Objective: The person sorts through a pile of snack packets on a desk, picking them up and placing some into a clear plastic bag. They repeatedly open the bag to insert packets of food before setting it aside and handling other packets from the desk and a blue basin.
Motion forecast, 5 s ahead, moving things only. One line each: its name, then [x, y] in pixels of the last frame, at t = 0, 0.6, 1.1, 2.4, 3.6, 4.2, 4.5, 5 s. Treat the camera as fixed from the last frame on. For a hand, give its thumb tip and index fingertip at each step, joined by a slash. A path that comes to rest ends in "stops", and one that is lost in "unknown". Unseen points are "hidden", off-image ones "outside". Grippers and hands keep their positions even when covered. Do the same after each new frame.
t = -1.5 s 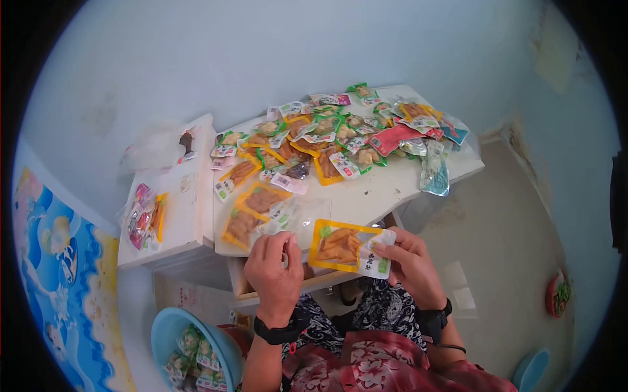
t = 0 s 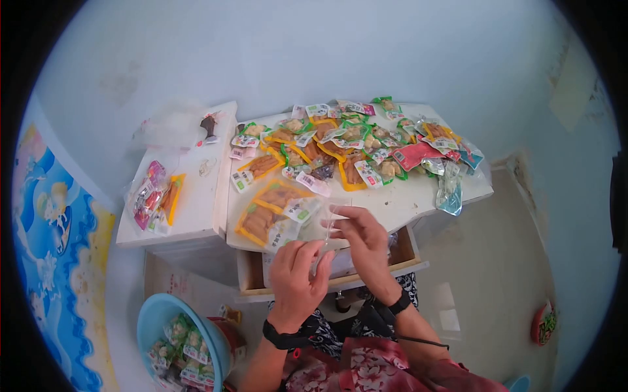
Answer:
clear zip bag with yellow snack packets: [285, 218] [299, 221] [301, 218] [337, 187] stops
yellow snack packet: [267, 226] [277, 229] [288, 229] [325, 210] [323, 209] stops
left hand: [321, 254]/[321, 244] [291, 272]/[288, 259] [282, 261]/[279, 247] [292, 183]/[294, 175] [270, 160]/[280, 156] [289, 172]/[290, 158] [294, 184]/[306, 182] [293, 181]/[301, 178]
right hand: [343, 224]/[337, 209] [310, 273]/[312, 270] [340, 221]/[336, 219] [390, 149]/[379, 145] [385, 147]/[374, 149] [388, 140]/[386, 152] [384, 146]/[384, 151] [375, 165]/[364, 176]

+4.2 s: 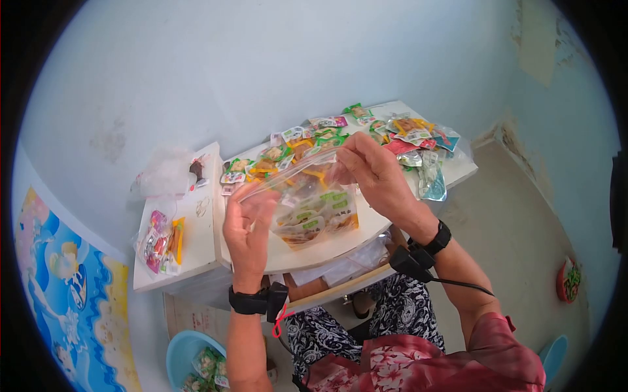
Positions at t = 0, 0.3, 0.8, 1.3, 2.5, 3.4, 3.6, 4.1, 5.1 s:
clear zip bag with yellow snack packets: [307, 199] [311, 203] [309, 203] [315, 213] [327, 222] [271, 315] [268, 336] [273, 361] [198, 387]
yellow snack packet: [299, 225] [300, 227] [300, 226] [302, 229] [308, 229] [266, 323] [265, 345] [279, 369] outside
left hand: [264, 199]/[263, 188] [273, 208]/[284, 204] [272, 206]/[280, 202] [273, 210]/[266, 186] [312, 247]/[300, 228] [272, 332]/[271, 318] [275, 357]/[275, 344] [281, 373]/[266, 360] [189, 391]/[187, 388]
right hand: [342, 152]/[343, 162] [339, 158]/[342, 162] [339, 175]/[334, 187] [343, 194]/[354, 203] [340, 237]/[340, 212] [290, 326]/[284, 301] [287, 343]/[280, 324] [292, 368]/[278, 351] [270, 344]/[269, 343]

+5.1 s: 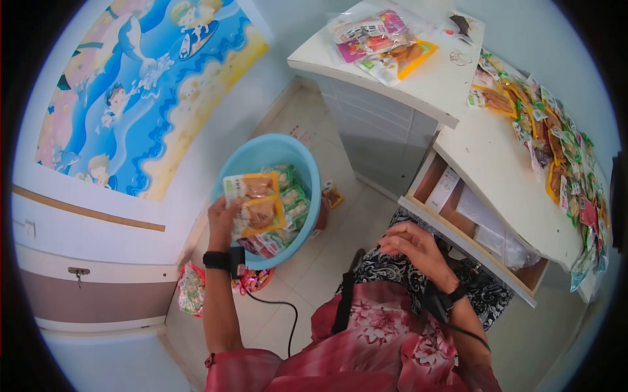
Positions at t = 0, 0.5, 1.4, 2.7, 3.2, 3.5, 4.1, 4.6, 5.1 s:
clear zip bag with yellow snack packets: [254, 203] [239, 198] [257, 203] stops
yellow snack packet: [257, 215] [244, 207] hidden hidden hidden hidden hidden hidden hidden
clear zip bag: hidden hidden hidden [539, 286] [506, 254] [502, 257] [527, 272] stops
left hand: [239, 201]/[241, 196] [227, 200]/[225, 198] [235, 199]/[219, 193] [474, 287]/[478, 278] [496, 254]/[500, 244] [498, 254]/[502, 225] [498, 265]/[508, 262] [497, 274]/[514, 274] [495, 278]/[517, 273]
right hand: [393, 240]/[389, 235] [415, 243]/[409, 241] [400, 269]/[398, 266] [546, 297]/[537, 306] [507, 293]/[503, 298] [503, 290]/[496, 297] [494, 336]/[488, 331] [518, 288]/[515, 281] [523, 285]/[516, 281]

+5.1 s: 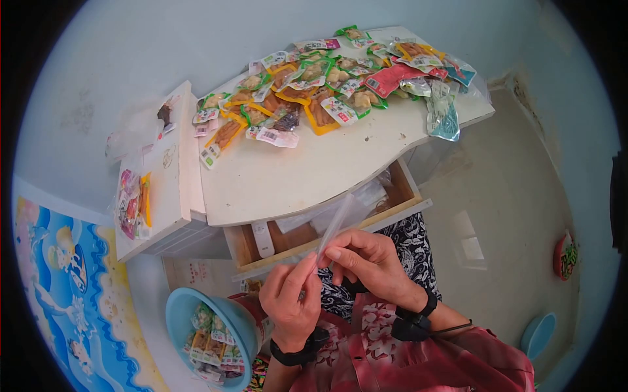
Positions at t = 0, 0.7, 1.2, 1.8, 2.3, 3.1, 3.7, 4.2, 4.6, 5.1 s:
clear zip bag: [329, 238] [328, 262] [318, 253] [339, 231] [320, 245] [204, 192] [259, 175] [262, 176] stops
yellow snack packet: [296, 95] [296, 95] [296, 95] [296, 95] [296, 95] [296, 95] [296, 95] [291, 91] [302, 87] [333, 172]
left hand: [311, 271]/[312, 254] [317, 267]/[315, 256] [293, 259]/[295, 262] [307, 267]/[305, 267] [274, 264]/[264, 259] [211, 204]/[206, 198] [260, 165]/[258, 166] [260, 165]/[257, 166] [258, 166]/[258, 168] [265, 173]/[264, 174]
right hand: [332, 252]/[325, 255] [331, 263]/[334, 262] [337, 260]/[341, 260] [323, 269]/[334, 266] [360, 246]/[368, 248] [329, 133]/[329, 126] [311, 118]/[317, 112] [303, 102]/[302, 97] [331, 82]/[331, 78] [355, 207]/[356, 197]

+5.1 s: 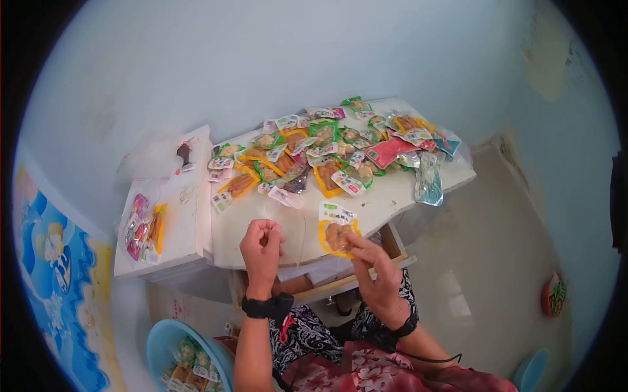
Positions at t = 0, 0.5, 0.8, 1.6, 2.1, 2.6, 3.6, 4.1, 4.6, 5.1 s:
clear zip bag: [275, 230] [264, 237] [265, 239] [294, 251] [310, 240] [300, 239] [310, 234] [312, 233] [302, 247] [294, 246]
yellow snack packet: [338, 230] [327, 242] [315, 256] [341, 248] [334, 251] [320, 251] [327, 255] [329, 251] [318, 253] [311, 245]
left hand: [277, 225]/[276, 227] [302, 251]/[300, 251] [287, 255]/[284, 250] [300, 245]/[297, 246] [319, 259]/[317, 253] [319, 256]/[316, 252] [306, 271]/[312, 260] [323, 284]/[326, 285] [308, 271]/[310, 266] [321, 268]/[328, 265]
right hand: [353, 259]/[355, 251] [329, 287]/[322, 266] [345, 277]/[354, 257] [357, 255]/[360, 249] [348, 251]/[350, 246] [336, 273]/[341, 265] [346, 259]/[343, 254] [347, 258]/[347, 251] [339, 265]/[341, 229] [333, 255]/[332, 237]

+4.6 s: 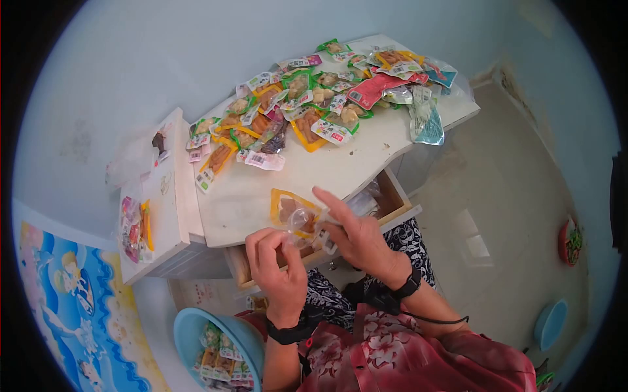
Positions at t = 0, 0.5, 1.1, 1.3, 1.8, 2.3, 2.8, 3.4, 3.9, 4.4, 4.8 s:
clear zip bag: [280, 216] [273, 216] [286, 178] [293, 174] [276, 193] [270, 191] [264, 188] [254, 206] [278, 185] [275, 199] [265, 212]
yellow snack packet: [302, 219] [294, 210] [310, 180] [312, 182] [279, 191] [273, 187] [268, 184] [264, 207] [285, 186] [278, 200] [263, 212]
left hand: [290, 242]/[290, 238] [306, 236]/[312, 232] [325, 238]/[329, 233] [316, 241]/[321, 236] [293, 197]/[278, 183] [285, 179]/[284, 176] [308, 182]/[303, 174] [325, 193]/[327, 182] [313, 227]/[284, 210] [300, 234]/[296, 231] [315, 236]/[313, 229]
right hand: [329, 228]/[322, 187] [320, 217]/[316, 197] [334, 192]/[332, 184] [332, 197]/[332, 186] [317, 192]/[306, 181] [307, 211]/[294, 200] [295, 216]/[294, 187] [300, 227]/[297, 208] [294, 193]/[297, 193] [291, 194]/[294, 185] [272, 196]/[269, 191]

